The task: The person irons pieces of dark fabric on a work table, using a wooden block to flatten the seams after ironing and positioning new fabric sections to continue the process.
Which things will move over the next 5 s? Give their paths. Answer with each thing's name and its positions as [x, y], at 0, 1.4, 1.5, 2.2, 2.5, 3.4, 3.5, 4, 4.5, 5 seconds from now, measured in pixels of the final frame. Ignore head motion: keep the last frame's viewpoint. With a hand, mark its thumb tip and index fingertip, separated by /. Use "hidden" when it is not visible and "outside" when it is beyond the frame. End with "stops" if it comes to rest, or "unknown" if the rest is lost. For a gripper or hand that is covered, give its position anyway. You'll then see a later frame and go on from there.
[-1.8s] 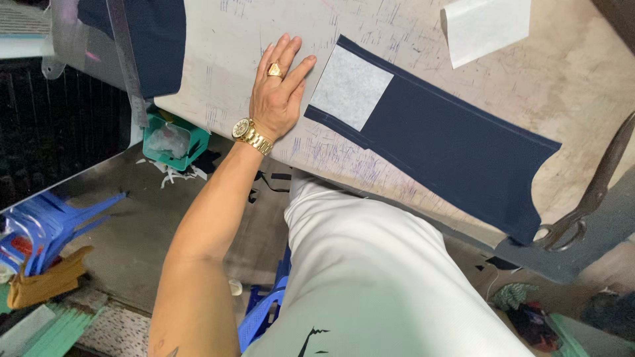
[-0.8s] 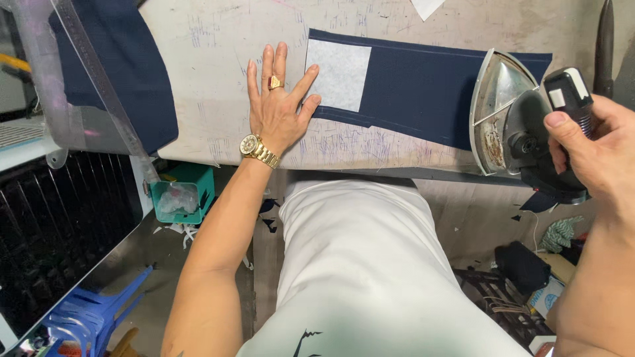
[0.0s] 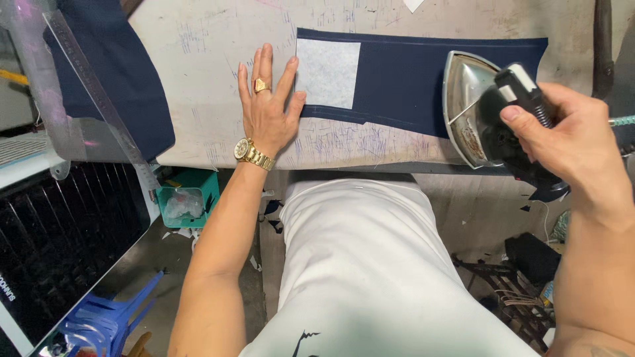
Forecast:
steam iron: [491, 114] [341, 30] [339, 28] [304, 102] [320, 129] [318, 56] stops
brown wooden block: hidden outside outside outside outside [174, 40] [175, 40] [180, 52] [185, 62] [185, 64]
right hand: [502, 107]/[522, 126] [293, 46]/[337, 42] [296, 45]/[340, 40] [272, 141]/[300, 116] [306, 134]/[336, 116] [283, 72]/[328, 54] [283, 72]/[328, 55] [278, 77]/[321, 64] stops

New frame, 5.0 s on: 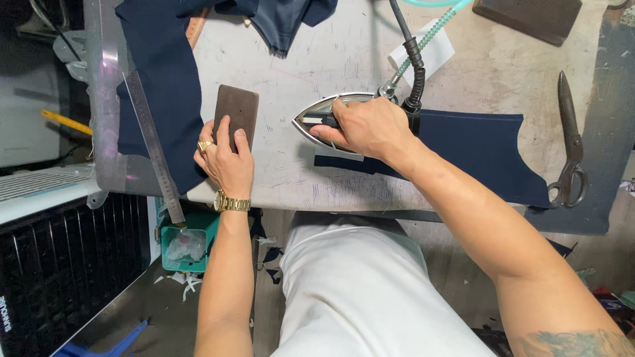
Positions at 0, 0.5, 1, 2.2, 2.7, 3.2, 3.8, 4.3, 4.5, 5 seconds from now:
steam iron: [350, 121] [350, 121] [350, 121] [350, 117] [351, 117] [354, 106] [441, 117] [389, 144] [358, 132] [346, 130]
brown wooden block: [235, 119] [236, 119] [237, 123] [311, 169] [313, 166] [315, 163] [351, 119] [294, 65] [316, 72] [348, 87]
left hand: [240, 132]/[228, 117] [239, 132]/[228, 118] [261, 143]/[231, 121] [312, 187]/[322, 167] [315, 184]/[324, 166] [314, 180]/[323, 161] [350, 139]/[360, 119] [295, 91]/[295, 65] [314, 96]/[319, 72] [339, 97]/[352, 90]
right hand: [315, 132]/[348, 122] [315, 132]/[349, 123] [314, 131]/[348, 124] [314, 129]/[348, 120] [313, 126]/[347, 120] [314, 108]/[352, 97] [447, 96]/[488, 121] [366, 162]/[403, 157] [323, 158]/[364, 147] [305, 156]/[345, 143]

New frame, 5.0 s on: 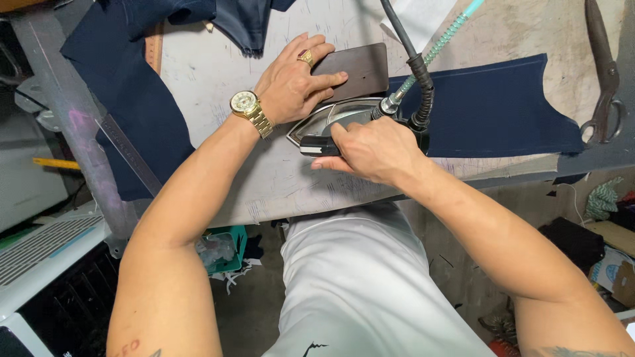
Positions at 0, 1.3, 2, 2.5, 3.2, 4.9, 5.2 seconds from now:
steam iron: [352, 129] [397, 184] [468, 190] [377, 124] [368, 125] hidden outside
brown wooden block: [342, 75] [287, 44] [287, 44] [294, 29] [339, 61] [214, 127] [214, 127]
navy fabric piece with white patch: [454, 109] [454, 109] [459, 122] [477, 111] stops
left hand: [335, 90]/[347, 78] [334, 101]/[351, 82] [392, 129]/[409, 110] [294, 62]/[289, 23] [329, 89]/[337, 65] [300, 141]/[288, 128] [337, 120]/[297, 117]
right hand: [314, 168]/[354, 142] [372, 226]/[398, 199] [461, 223]/[503, 211] [354, 156]/[395, 138] [334, 154]/[375, 136] unknown

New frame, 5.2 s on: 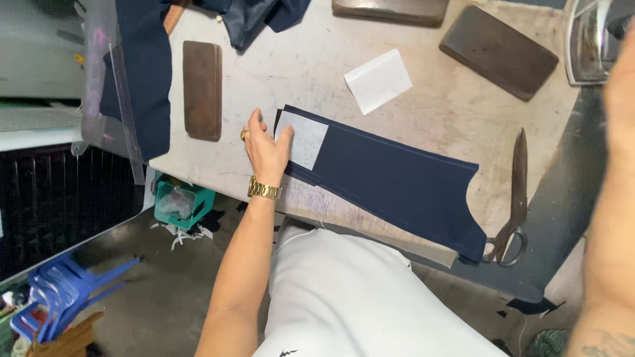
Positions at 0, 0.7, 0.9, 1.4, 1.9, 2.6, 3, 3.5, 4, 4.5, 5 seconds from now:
steam iron: [597, 42] hidden hidden hidden hidden hidden [617, 79] [617, 79] [617, 79] hidden hidden
brown wooden block: [202, 90] [202, 90] [202, 90] [202, 90] [202, 90] [202, 90] [202, 90] [202, 90] [202, 90] [202, 90] [256, 94]
navy fabric piece with white patch: [385, 177] [329, 237] [362, 329] outside outside stops
plain navy fabric piece: [144, 84] [144, 84] [144, 84] [144, 84] [144, 84] [144, 84] [144, 84] [193, 130] [245, 160] [347, 200] [346, 189]
left hand: [290, 131]/[259, 112] [331, 197]/[328, 191] [347, 336]/[346, 327] outside outside [359, 307]/[367, 305] [307, 124]/[313, 117] [243, 97]/[232, 85] [299, 193]/[297, 193] [297, 202]/[302, 195] [295, 150]/[288, 139]
right hand: [598, 41]/[600, 52] [380, 218]/[364, 204] [376, 275]/[370, 264] outside outside [301, 356]/[307, 356] [425, 331]/[437, 328] [428, 217]/[434, 211] [338, 163]/[326, 155] [423, 224]/[443, 232] [436, 195]/[455, 194]

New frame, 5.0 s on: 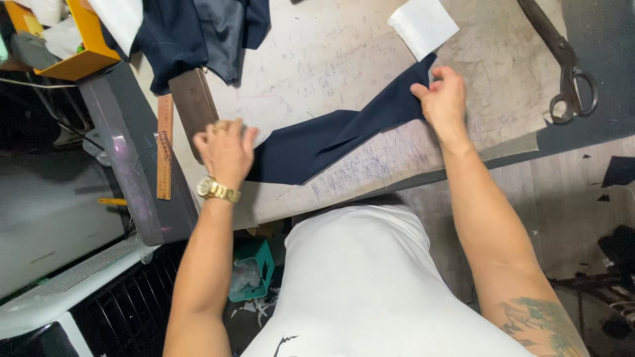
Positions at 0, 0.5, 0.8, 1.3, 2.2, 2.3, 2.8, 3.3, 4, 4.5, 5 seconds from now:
brown wooden block: [195, 107] [209, 116] stops
navy fabric piece with white patch: outside outside outside outside outside outside outside outside [576, 220] [458, 118] [501, 120]
plain navy fabric piece: [327, 139] [346, 142] [320, 137] [285, 176] [285, 176] [285, 176] [285, 176] [285, 176] [301, 165] [294, 152] [294, 152]
left hand: [255, 128]/[245, 125] [268, 158]/[248, 145] [216, 168]/[213, 169] [348, 234]/[355, 232] outside outside outside outside [362, 167]/[364, 149] [417, 120]/[414, 110] [391, 122]/[393, 129]
right hand: [413, 88]/[430, 76] [450, 121]/[458, 103] [449, 174]/[469, 166] [410, 346]/[409, 341] outside outside outside outside [596, 206]/[611, 219] [429, 126]/[434, 107] [559, 98]/[557, 79]

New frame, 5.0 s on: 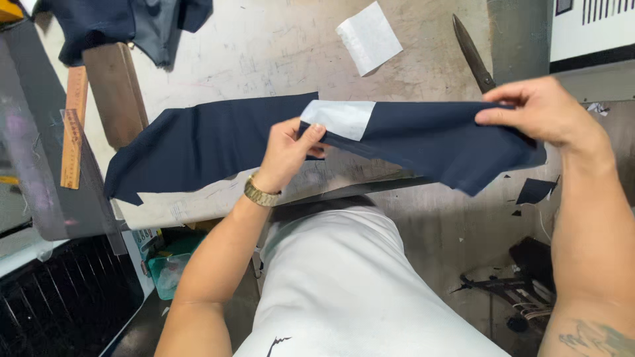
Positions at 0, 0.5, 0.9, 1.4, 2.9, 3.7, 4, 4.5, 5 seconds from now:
navy fabric piece with white patch: [422, 137] [421, 122] [418, 116] stops
plain navy fabric piece: [213, 144] [212, 137] [214, 135] [212, 127] stops
white interfacing square: [369, 39] [369, 39] [367, 38] [292, 133] [296, 123] [296, 118] [286, 104] [292, 121] [286, 116]
left hand: [321, 125]/[324, 132] [253, 125]/[240, 100] [284, 124]/[274, 96] [289, 125]/[289, 127] [286, 111]/[294, 104] [281, 123]/[275, 110] [278, 127]/[276, 126] [254, 126]/[259, 114] [274, 117]/[262, 129]
right hand: [475, 123]/[476, 104] [368, 145]/[374, 123] [374, 49]/[388, 49] [304, 156]/[295, 148] [327, 125]/[336, 106] [312, 124]/[323, 110] [307, 121]/[328, 116] [318, 127]/[311, 113] [316, 107]/[320, 85]

